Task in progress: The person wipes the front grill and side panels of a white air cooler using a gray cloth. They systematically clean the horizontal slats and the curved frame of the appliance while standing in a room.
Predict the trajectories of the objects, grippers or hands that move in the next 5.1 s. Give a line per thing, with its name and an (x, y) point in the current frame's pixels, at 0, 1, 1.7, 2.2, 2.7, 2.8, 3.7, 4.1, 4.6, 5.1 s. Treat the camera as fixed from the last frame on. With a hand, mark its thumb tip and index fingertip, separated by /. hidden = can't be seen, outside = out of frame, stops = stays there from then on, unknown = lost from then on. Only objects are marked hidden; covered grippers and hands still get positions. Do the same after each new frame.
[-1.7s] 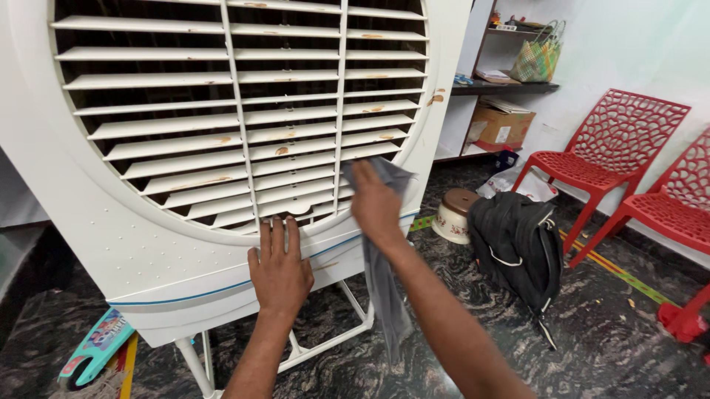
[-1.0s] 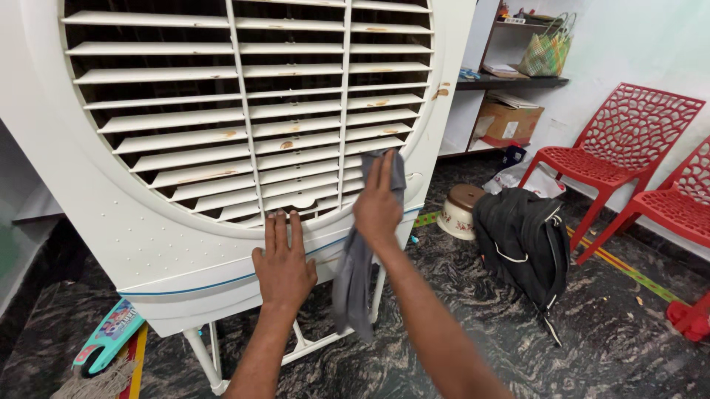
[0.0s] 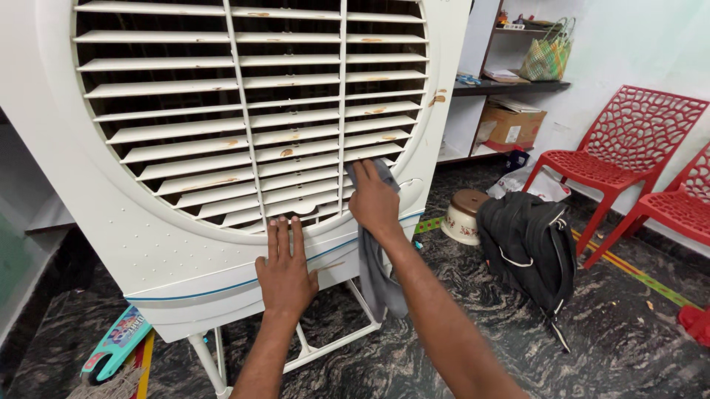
gray cloth: (374, 253) (377, 257) (356, 274) (371, 274) (387, 292) (379, 288) (321, 284) (341, 295) (294, 277) (287, 298)
left hand: (313, 275)/(294, 219) (271, 260)/(249, 226) (259, 268)/(253, 228) (259, 273)/(252, 232) (480, 370)/(465, 326) (475, 377)/(465, 339) (196, 212)/(50, 191) (196, 199)/(44, 198) (181, 200)/(70, 196) (183, 199)/(78, 201)
right hand: (359, 192)/(357, 163) (369, 202)/(366, 171) (370, 215)/(365, 184) (362, 224)/(351, 190) (364, 222)/(355, 190) (364, 223)/(355, 190) (344, 202)/(345, 190) (309, 209)/(318, 199) (299, 226)/(297, 202) (254, 203)/(244, 188)

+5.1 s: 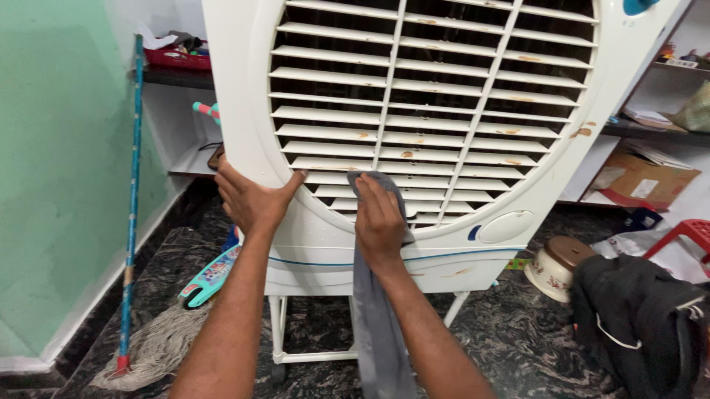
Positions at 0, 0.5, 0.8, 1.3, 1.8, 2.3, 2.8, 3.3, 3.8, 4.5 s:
gray cloth: (373, 294) (322, 259) (335, 271) (344, 300) (338, 268) (377, 284) (324, 270) (319, 286) (349, 279) (334, 266)
left hand: (303, 176)/(227, 157) (306, 179)/(230, 156) (307, 179)/(230, 155) (305, 179)/(227, 156) (305, 182)/(227, 157) (300, 189)/(233, 157) (298, 196)/(238, 157) stops
right hand: (364, 195)/(361, 179) (330, 209)/(323, 185) (354, 213)/(351, 192) (324, 206)/(319, 186) (379, 204)/(375, 214) (355, 184)/(362, 171) (329, 197)/(335, 161) (348, 202)/(336, 162) (321, 202)/(315, 160) (357, 206)/(360, 164)

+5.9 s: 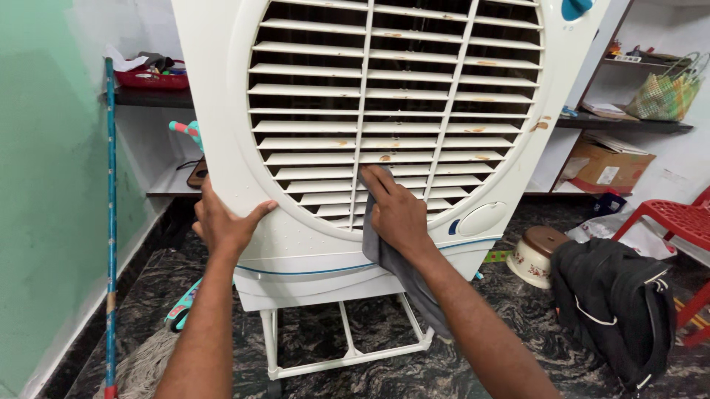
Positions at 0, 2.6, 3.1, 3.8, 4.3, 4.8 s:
gray cloth: (390, 257) (464, 261) (430, 257) (485, 256) (442, 245) (443, 245)
left hand: (276, 208)/(213, 174) (267, 386)/(250, 364) (398, 274)/(392, 245) (395, 224)/(393, 205) stops
right hand: (384, 204)/(366, 170) (467, 180)/(476, 167) (460, 193)/(455, 167) (477, 203)/(472, 173) (440, 192)/(441, 164) (463, 193)/(469, 176)

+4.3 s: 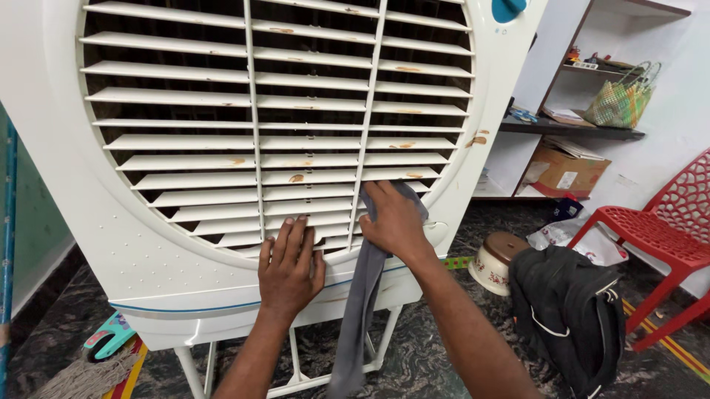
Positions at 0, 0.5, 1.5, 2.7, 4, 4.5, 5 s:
gray cloth: (365, 277) (360, 280) (362, 302) (418, 275) (391, 286) (355, 285) (391, 294)
left hand: (315, 251)/(310, 230) (311, 252)/(307, 229) (314, 267)/(306, 228) (322, 275)/(307, 230) (321, 279)/(306, 230) stops
right hand: (365, 216)/(366, 184) (385, 220)/(389, 202) (443, 222)/(436, 215) (428, 202)/(426, 171) (373, 209)/(378, 173) (404, 201)/(388, 168) (398, 219)/(397, 181)

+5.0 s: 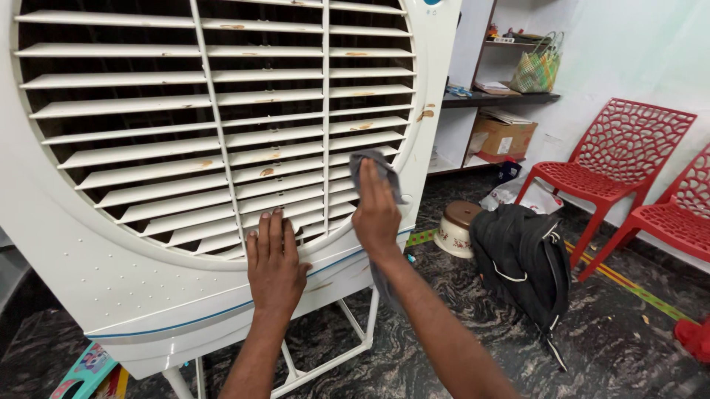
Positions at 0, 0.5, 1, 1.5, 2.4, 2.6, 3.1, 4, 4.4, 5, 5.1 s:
gray cloth: (379, 266) (374, 268) (398, 257) (422, 215) (344, 238) (357, 242) (374, 245) (391, 240) (399, 227) (338, 244) (342, 244)
left hand: (312, 269)/(287, 222) (312, 269)/(288, 222) (323, 260)/(299, 220) (335, 244)/(320, 208) (321, 256)/(310, 206) (327, 257)/(310, 207) (327, 258)/(310, 209) (327, 255)/(312, 209) (326, 257)/(310, 209) (307, 254)/(310, 208) (305, 260)/(311, 209)
right hand: (374, 197)/(367, 161) (385, 194)/(374, 165) (424, 166)/(428, 161) (408, 135)/(412, 117) (341, 159)/(334, 122) (374, 158)/(359, 121) (360, 170)/(350, 133) (416, 131)/(400, 138) (386, 136)/(395, 144) (343, 162)/(347, 149) (353, 169)/(349, 157)

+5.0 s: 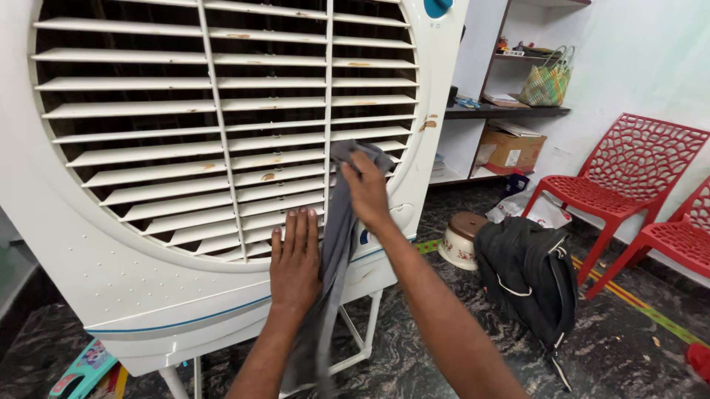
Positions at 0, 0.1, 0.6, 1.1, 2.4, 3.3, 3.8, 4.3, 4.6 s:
gray cloth: (337, 249) (341, 249) (346, 255) (292, 271) (303, 275) (271, 276) (297, 273) (279, 276) (280, 288)
left hand: (307, 258)/(311, 212) (304, 264)/(311, 214) (268, 250)/(251, 216) (251, 252)/(224, 226) (259, 255)/(221, 228) (258, 254)/(221, 228) stops
right hand: (345, 167)/(349, 155) (354, 175)/(352, 163) (342, 179)/(337, 170) (289, 197)/(295, 166) (310, 210)/(305, 169) (289, 208)/(270, 172) (261, 210)/(245, 171) (300, 211)/(299, 166) (270, 209)/(273, 168)

